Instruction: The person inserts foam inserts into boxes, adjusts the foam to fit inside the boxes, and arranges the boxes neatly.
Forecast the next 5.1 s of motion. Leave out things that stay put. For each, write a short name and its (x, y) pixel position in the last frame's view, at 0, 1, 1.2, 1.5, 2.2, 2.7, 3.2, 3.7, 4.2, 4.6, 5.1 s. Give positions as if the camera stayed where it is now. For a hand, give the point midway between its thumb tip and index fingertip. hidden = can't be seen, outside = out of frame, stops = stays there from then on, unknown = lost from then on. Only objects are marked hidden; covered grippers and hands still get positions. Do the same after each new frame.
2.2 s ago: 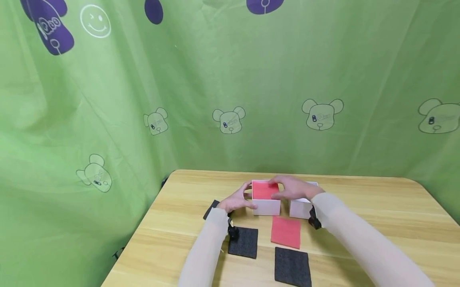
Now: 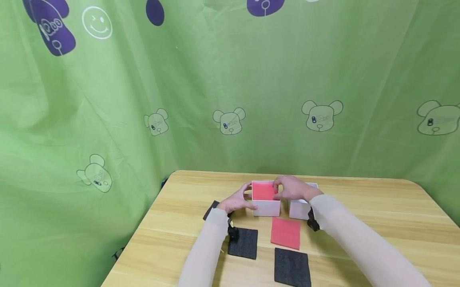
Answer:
right hand: (286, 195) (283, 194) (279, 194) (273, 193) (274, 192) (282, 192) (286, 188) (298, 198) (297, 226) (294, 233) (292, 233)

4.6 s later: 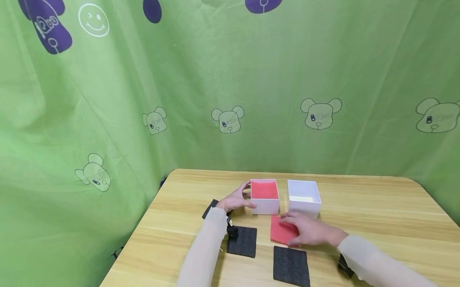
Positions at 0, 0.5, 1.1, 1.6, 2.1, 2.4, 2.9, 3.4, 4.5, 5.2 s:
red foam square: (285, 230) (285, 231) (286, 230) (285, 222) (282, 212) (278, 200) (272, 187) (265, 188) (262, 189) (261, 189)
right hand: (293, 231) (292, 231) (291, 229) (292, 220) (288, 209) (286, 199) (281, 186) (275, 187) (267, 189) (264, 189)

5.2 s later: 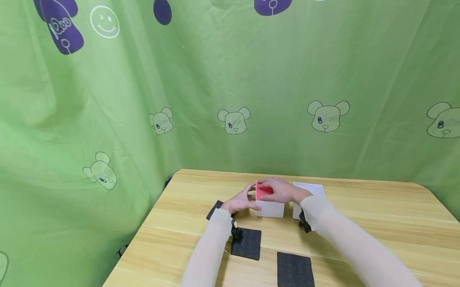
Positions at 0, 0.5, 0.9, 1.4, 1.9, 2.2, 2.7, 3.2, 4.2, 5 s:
right hand: (269, 191) (268, 191) (268, 192) (269, 192) (269, 192) (274, 193) (278, 193) (283, 193) stops

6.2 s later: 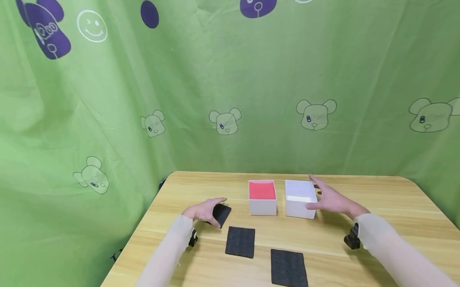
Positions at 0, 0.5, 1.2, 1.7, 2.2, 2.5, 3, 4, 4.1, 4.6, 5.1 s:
black foam square: (219, 214) (217, 214) (219, 215) (217, 214) (216, 203) (218, 195) (242, 184) (286, 180) (290, 181) (302, 185) (307, 188)
left hand: (235, 212) (234, 215) (234, 214) (234, 213) (232, 200) (234, 190) (256, 180) (300, 181) (303, 182) (314, 187) (315, 190)

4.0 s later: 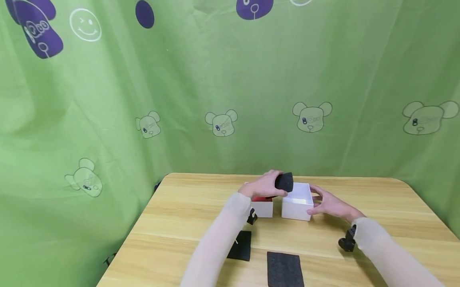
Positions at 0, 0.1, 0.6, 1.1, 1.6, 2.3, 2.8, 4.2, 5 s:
black foam square: (283, 183) (287, 184) (300, 189) (302, 192) (300, 193) (291, 193) (289, 194) (298, 193) (300, 194)
left hand: (296, 183) (299, 183) (310, 188) (311, 192) (312, 192) (303, 191) (296, 194) (307, 197) (312, 193)

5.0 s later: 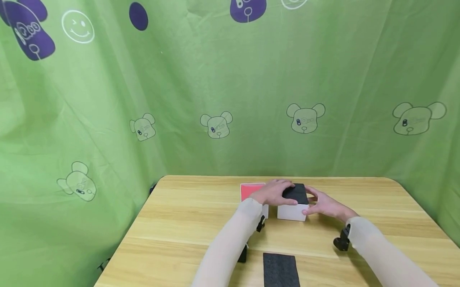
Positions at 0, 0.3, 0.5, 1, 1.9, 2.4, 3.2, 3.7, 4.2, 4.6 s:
left hand: (306, 193) (308, 193) (310, 193) (312, 195) (312, 194) (298, 190) (294, 190) (292, 190) (293, 191) (297, 193)

